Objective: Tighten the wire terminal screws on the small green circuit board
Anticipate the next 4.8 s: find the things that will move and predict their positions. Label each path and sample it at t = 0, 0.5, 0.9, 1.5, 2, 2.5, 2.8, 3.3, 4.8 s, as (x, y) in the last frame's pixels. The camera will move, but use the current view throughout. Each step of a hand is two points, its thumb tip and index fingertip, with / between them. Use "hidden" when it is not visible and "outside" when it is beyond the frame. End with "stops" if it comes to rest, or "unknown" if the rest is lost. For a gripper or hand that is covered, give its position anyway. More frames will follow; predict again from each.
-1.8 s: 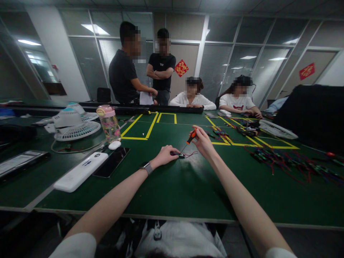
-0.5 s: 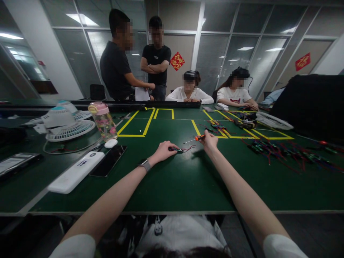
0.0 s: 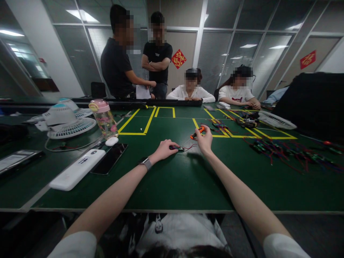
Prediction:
orange and black screwdriver: (194, 135) (194, 136) (193, 135) (181, 134) (181, 134) (183, 135) stops
right hand: (196, 128)/(200, 125) (196, 130)/(199, 126) (195, 129)/(198, 124) (179, 131)/(179, 123) (184, 124)/(180, 121) (189, 121)/(186, 122) (188, 122)/(185, 121) (189, 122)/(187, 121) (190, 122)/(187, 122)

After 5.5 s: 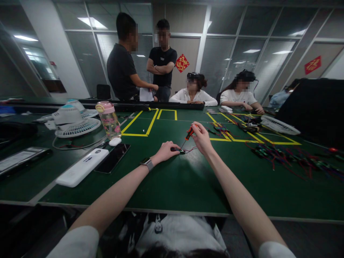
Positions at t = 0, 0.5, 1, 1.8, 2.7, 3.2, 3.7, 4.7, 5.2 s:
right hand: (193, 125)/(192, 125) (194, 125)/(193, 125) (194, 125)/(193, 125) (193, 126)/(193, 126) (193, 126)/(191, 123) (195, 126)/(194, 124) (195, 126)/(194, 125) (186, 135)/(190, 123) (186, 135)/(189, 121)

